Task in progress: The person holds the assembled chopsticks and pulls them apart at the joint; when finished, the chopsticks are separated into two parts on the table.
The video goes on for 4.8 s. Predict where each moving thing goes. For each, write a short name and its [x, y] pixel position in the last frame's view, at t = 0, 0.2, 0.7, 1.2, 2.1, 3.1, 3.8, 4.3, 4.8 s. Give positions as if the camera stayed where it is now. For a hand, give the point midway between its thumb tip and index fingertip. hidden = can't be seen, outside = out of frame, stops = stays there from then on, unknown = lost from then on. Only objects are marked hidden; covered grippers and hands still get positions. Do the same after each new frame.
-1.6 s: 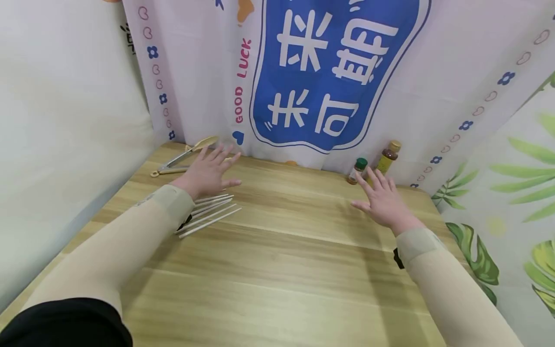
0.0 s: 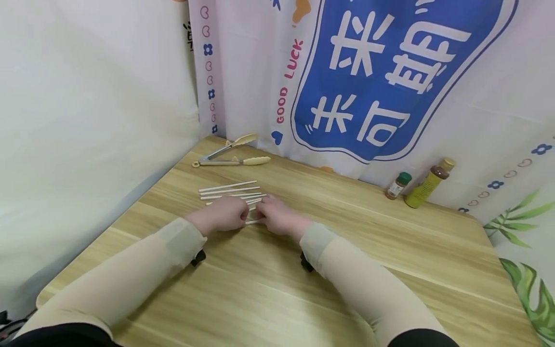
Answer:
white chopstick, thick section: [248, 223] [265, 216] [327, 209] [336, 208] [317, 196] [320, 203] stops
white chopstick, thin tip section: hidden hidden hidden hidden [360, 207] [353, 218] stops
left hand: [235, 221] [252, 214] [313, 209] [325, 211] [315, 200] [308, 205] [295, 195] [235, 210] [238, 212]
right hand: [252, 219] [270, 215] [325, 210] [328, 212] [343, 204] [345, 215] stops

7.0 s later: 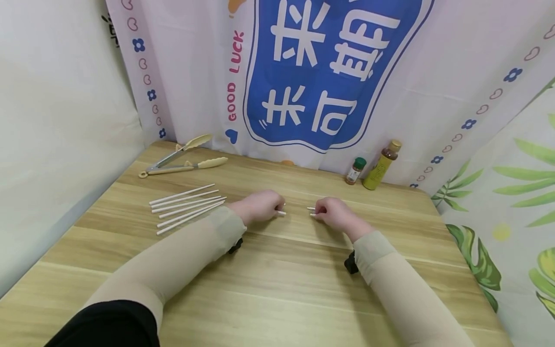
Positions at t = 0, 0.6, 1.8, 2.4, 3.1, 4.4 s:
white chopstick, thick section: [189, 219] [189, 219] hidden [198, 214] [221, 205] [290, 213]
left hand: [272, 214] [268, 211] [254, 203] [190, 211] [212, 206] [283, 214]
right hand: [308, 216] [307, 216] [308, 216] [308, 216] [308, 216] [291, 215]

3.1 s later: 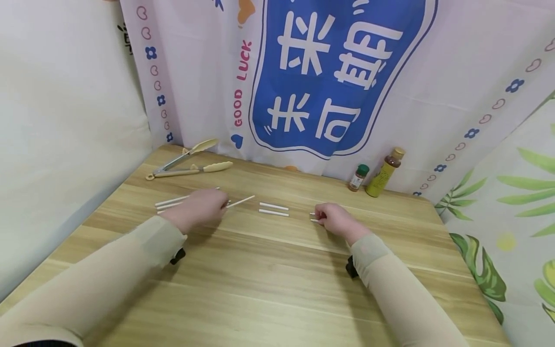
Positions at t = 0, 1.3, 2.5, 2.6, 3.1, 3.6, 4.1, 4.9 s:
white chopstick, thick section: [225, 207] [293, 217] [280, 221] [280, 221] [281, 221] [273, 219] stops
white chopstick, thick section: [195, 215] [195, 215] [195, 215] [195, 215] [195, 215] [196, 215] [197, 214] [222, 207]
left hand: [217, 208] [286, 218] [273, 221] [273, 221] [271, 217] [219, 204] [187, 214] [211, 209]
right hand: [311, 221] [294, 218] [311, 226] stops

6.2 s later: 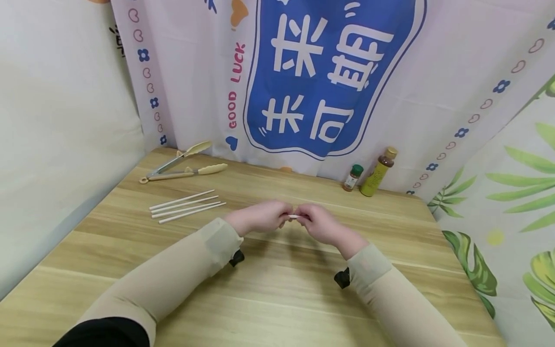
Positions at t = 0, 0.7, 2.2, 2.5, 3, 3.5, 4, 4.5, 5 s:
white chopstick, thick section: [290, 216] [290, 216] [273, 201] stops
white chopstick, thick section: [192, 212] [192, 212] [192, 212] [192, 212] [192, 212] [192, 212] [192, 212] [196, 213] [239, 207]
left hand: [283, 220] [286, 220] [263, 201] [265, 203] [266, 202] [230, 189] [182, 212] [185, 213] [228, 208]
right hand: [287, 220] [286, 221] [306, 205] [305, 208] [309, 209] [309, 209] [310, 210] [310, 209] [306, 203]

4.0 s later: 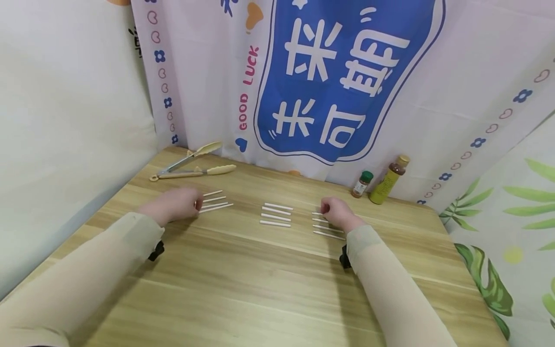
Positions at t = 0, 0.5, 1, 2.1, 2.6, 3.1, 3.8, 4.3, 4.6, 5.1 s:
white chopstick, thick section: [201, 211] [204, 213] [246, 208] [291, 224] [291, 226] [291, 227] [277, 231] [282, 230] [281, 231] [274, 230]
left hand: [190, 211] [193, 212] [236, 209] [287, 227] [285, 229] [285, 229] [271, 230] [275, 228] [273, 228] [250, 208]
right hand: [317, 214] [317, 214] [314, 207] [289, 227] [287, 227] [288, 228] [314, 237] stops

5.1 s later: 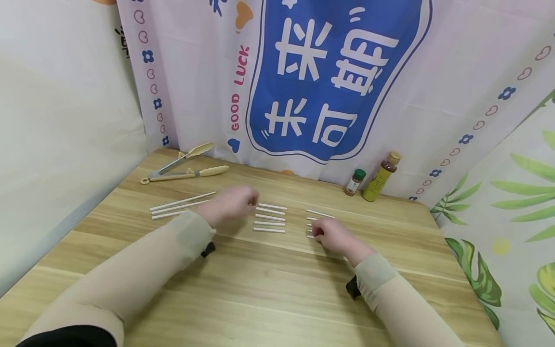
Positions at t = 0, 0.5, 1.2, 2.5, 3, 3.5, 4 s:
white chopstick, thick section: [178, 213] [178, 213] [204, 208] [289, 234] [289, 236] [290, 237] [276, 233]
left hand: [244, 209] [186, 205] [195, 206] [282, 234] [279, 237] [279, 240] [273, 232]
right hand: [307, 237] [308, 237] [308, 238] [283, 235] [284, 238] [284, 241] [293, 234]

